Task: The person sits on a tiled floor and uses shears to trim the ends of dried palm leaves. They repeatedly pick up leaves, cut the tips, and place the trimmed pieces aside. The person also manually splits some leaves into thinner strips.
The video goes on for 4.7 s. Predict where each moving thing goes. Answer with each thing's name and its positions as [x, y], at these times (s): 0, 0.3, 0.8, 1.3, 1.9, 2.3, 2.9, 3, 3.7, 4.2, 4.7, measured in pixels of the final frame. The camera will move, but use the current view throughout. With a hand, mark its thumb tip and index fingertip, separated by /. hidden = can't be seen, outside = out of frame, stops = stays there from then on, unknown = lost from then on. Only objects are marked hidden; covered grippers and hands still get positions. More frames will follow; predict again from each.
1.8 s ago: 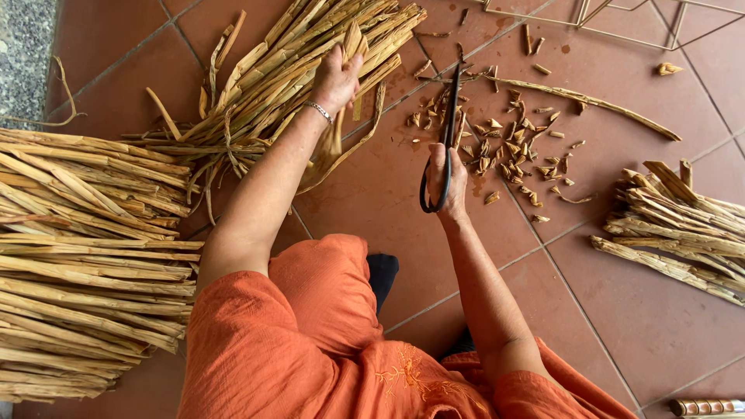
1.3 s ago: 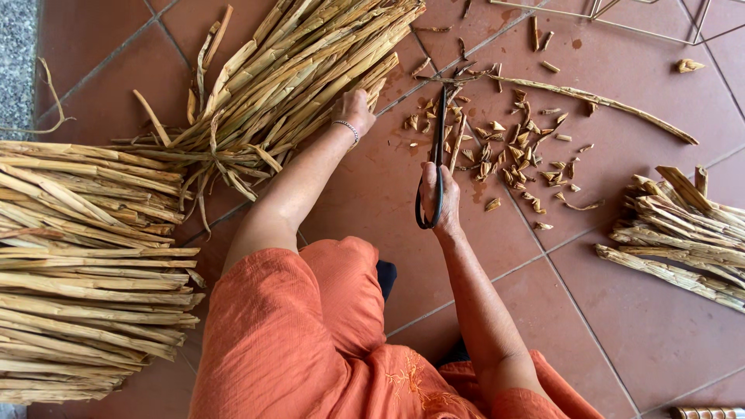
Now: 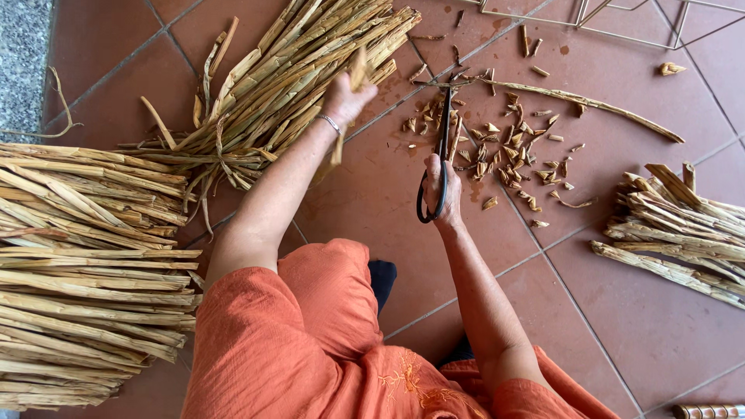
black metal shears: [442, 155] [426, 162] [460, 140] [481, 139] [427, 151] [425, 152] [444, 158] [442, 159] [492, 129] [499, 129] [474, 134]
small bunch of dried leaves: [342, 111] [346, 100] [376, 133] [401, 154] [377, 129] [375, 132] [326, 108] [338, 106] [370, 150] [409, 153] [384, 154]
left hand: [374, 84]/[367, 90] [362, 82]/[358, 87] [409, 132]/[405, 118] [436, 152]/[439, 136] [410, 99]/[407, 89] [411, 107]/[405, 98] [359, 67]/[347, 68] [361, 79]/[351, 77] [403, 147]/[400, 136] [446, 162]/[448, 139] [427, 126]/[420, 121]
right hand: [433, 155]/[425, 166] [420, 164]/[413, 175] [439, 147]/[447, 143] [446, 150]/[462, 135] [423, 166]/[425, 150] [418, 166]/[421, 155] [436, 164]/[424, 171] [433, 166]/[423, 172] [460, 135]/[471, 131] [457, 148]/[478, 129] [445, 150]/[454, 142]

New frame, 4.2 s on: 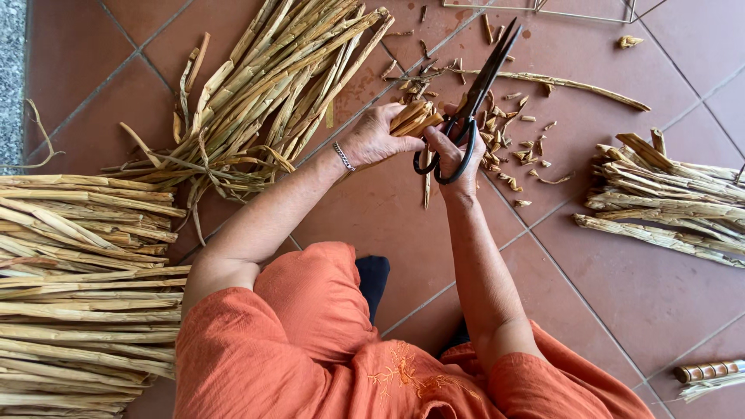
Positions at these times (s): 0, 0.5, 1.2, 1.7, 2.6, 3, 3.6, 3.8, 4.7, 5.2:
black metal shears: [468, 107] [445, 115] [401, 136] [399, 140] [437, 135] [425, 146] [515, 105] [497, 109] [402, 133] [404, 134]
small bunch of dried leaves: [384, 140] [361, 144] [354, 136] [354, 138] [313, 114] [323, 108] [357, 161] [374, 150] [353, 136] [353, 139]
left hand: [420, 144]/[420, 122] [399, 112]/[393, 108] [384, 92]/[381, 96] [382, 92]/[381, 97] [329, 58]/[329, 69] [348, 86]/[342, 81] [396, 155]/[392, 147] [419, 141]/[413, 133] [384, 94]/[378, 95] [385, 105]/[380, 107]
right hand: [430, 130]/[448, 110] [419, 134]/[428, 126] [394, 153]/[401, 139] [394, 158]/[397, 141] [435, 140]/[418, 148] [419, 150]/[409, 157] [473, 117]/[493, 100] [459, 130]/[474, 107] [396, 151]/[401, 132] [397, 151]/[403, 141]

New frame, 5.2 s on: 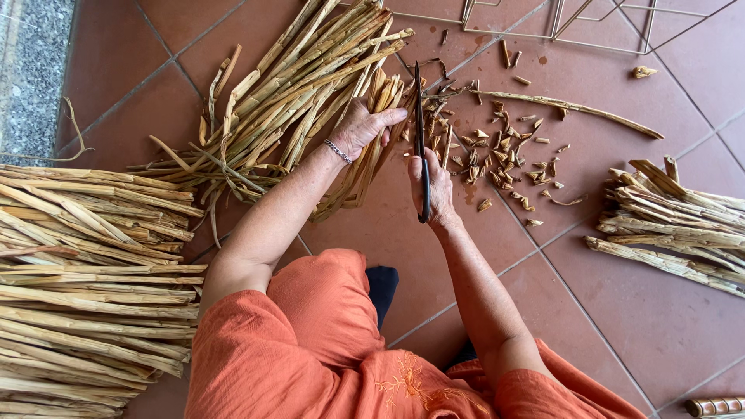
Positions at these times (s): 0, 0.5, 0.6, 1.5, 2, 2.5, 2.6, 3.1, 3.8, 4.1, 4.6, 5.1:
black metal shears: [420, 142] [417, 148] [415, 147] [446, 146] [444, 147] [467, 139] [478, 134] [466, 131] [425, 138] [421, 139] [427, 145] [433, 155]
small bunch of dried leaves: [370, 145] [365, 141] [365, 141] [329, 129] [336, 139] [365, 175] [368, 183] [392, 159] [377, 144] [374, 145] [373, 140] [389, 108]
left hand: [403, 114]/[399, 116] [399, 108]/[393, 111] [398, 108]/[394, 111] [351, 81]/[342, 77] [357, 96]/[355, 99] [397, 161]/[401, 157] [402, 172]/[403, 168] [427, 128]/[427, 126] [404, 103]/[401, 104] [403, 101]/[398, 103] [400, 92]/[398, 91] [434, 72]/[428, 66]
right hand: [413, 158]/[418, 149] [416, 162]/[407, 154] [414, 161]/[408, 154] [444, 147]/[428, 158] [442, 148]/[426, 157] [449, 141]/[446, 136] [450, 140]/[456, 129] [424, 152]/[442, 132] [418, 156]/[416, 143] [416, 160]/[421, 140] [413, 163]/[430, 158] [416, 177]/[441, 142]

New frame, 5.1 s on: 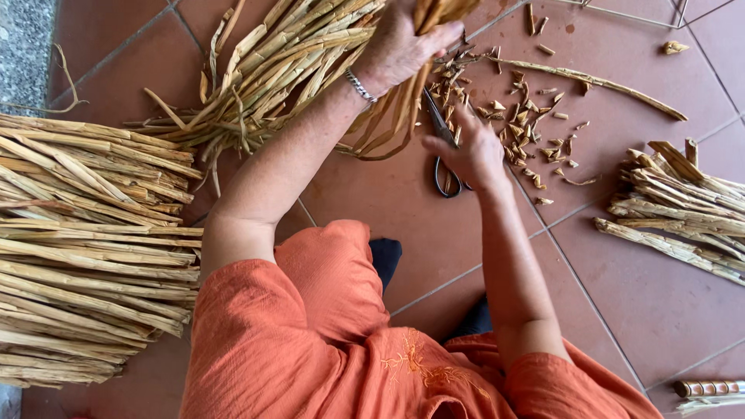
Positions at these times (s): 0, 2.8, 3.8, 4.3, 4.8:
small bunch of dried leaves: [407, 70] [511, 96] [490, 128] stops
narrow dried leaf strip: hidden hidden [506, 156] [505, 198] [532, 212]
left hand: [460, 32]/[454, 24] [440, 126]/[451, 93] [504, 172]/[494, 175] [522, 191]/[513, 210] [486, 223]/[478, 227]
right hand: [428, 148]/[458, 112] [651, 58]/[623, 58] [552, 148]/[540, 147] [586, 139]/[580, 145] [619, 169]/[609, 170]

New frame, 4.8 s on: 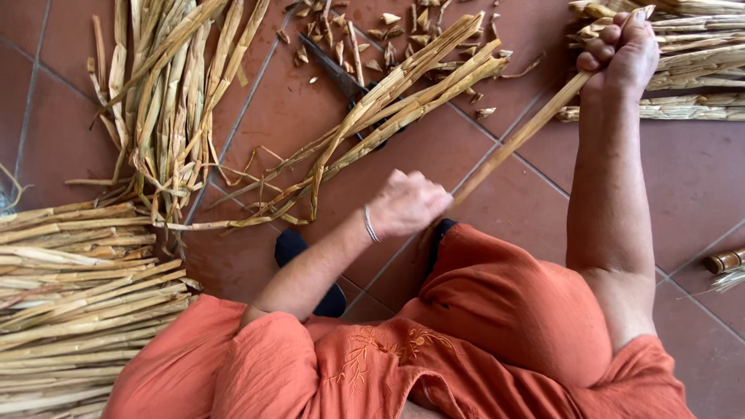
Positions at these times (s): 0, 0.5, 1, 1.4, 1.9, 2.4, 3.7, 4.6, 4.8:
narrow dried leaf strip: [512, 142] [477, 165] [467, 158] [482, 144] [497, 126] [509, 135] [505, 158] [516, 156] [516, 153]
flat dried leaf strip: [413, 112] [406, 111] [416, 125] [467, 120] [464, 121] [435, 127] [420, 129] [437, 146] [433, 143]
left hand: [444, 196]/[440, 201] [421, 113]/[416, 109] [461, 103]/[462, 106] [478, 113]/[476, 136] [453, 134]/[451, 157] [433, 143]/[436, 136] [396, 134]/[390, 124] [435, 156]/[434, 139] [431, 150]/[429, 140]
right hand: [640, 11]/[623, 21] [508, 64]/[504, 70] [481, 70]/[464, 77] [523, 32]/[508, 48] [535, 16]/[521, 32] [439, 135]/[428, 116] [439, 140]/[438, 133] [440, 145]/[442, 137] [438, 147]/[440, 140]

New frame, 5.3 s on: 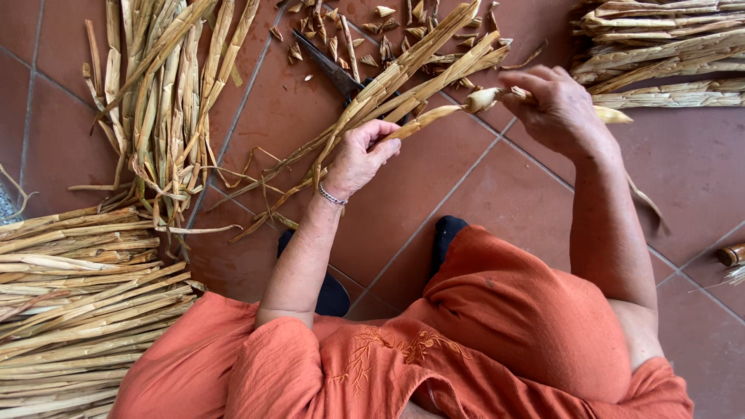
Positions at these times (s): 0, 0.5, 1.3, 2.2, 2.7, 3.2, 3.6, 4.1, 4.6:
narrow dried leaf strip: [576, 134] [543, 160] [544, 159] [528, 165] [523, 164] [528, 169] [502, 129] [506, 157] [496, 173]
flat dried leaf strip: [466, 106] [424, 130] [417, 135] [417, 139] [427, 156] [426, 160] [449, 141] [446, 206] [449, 203]
thin dried leaf strip: hidden hidden hidden hidden [403, 107] [403, 107] [403, 107] [403, 107] [441, 115]
left hand: [402, 143]/[405, 131] [393, 128]/[391, 115] [395, 133]/[397, 119] [402, 140]/[398, 133] [429, 164]/[427, 148] [418, 153]/[418, 148] [404, 162]/[402, 155] [422, 133]/[417, 126] [438, 115]/[440, 112]
right hand: [500, 98]/[498, 79] [448, 136]/[444, 124] [438, 145]/[433, 131] [438, 150]/[431, 140] [438, 159]/[431, 151] [437, 158]/[429, 140] [549, 112]/[558, 132] [551, 116]/[552, 115] [514, 84]/[503, 75]

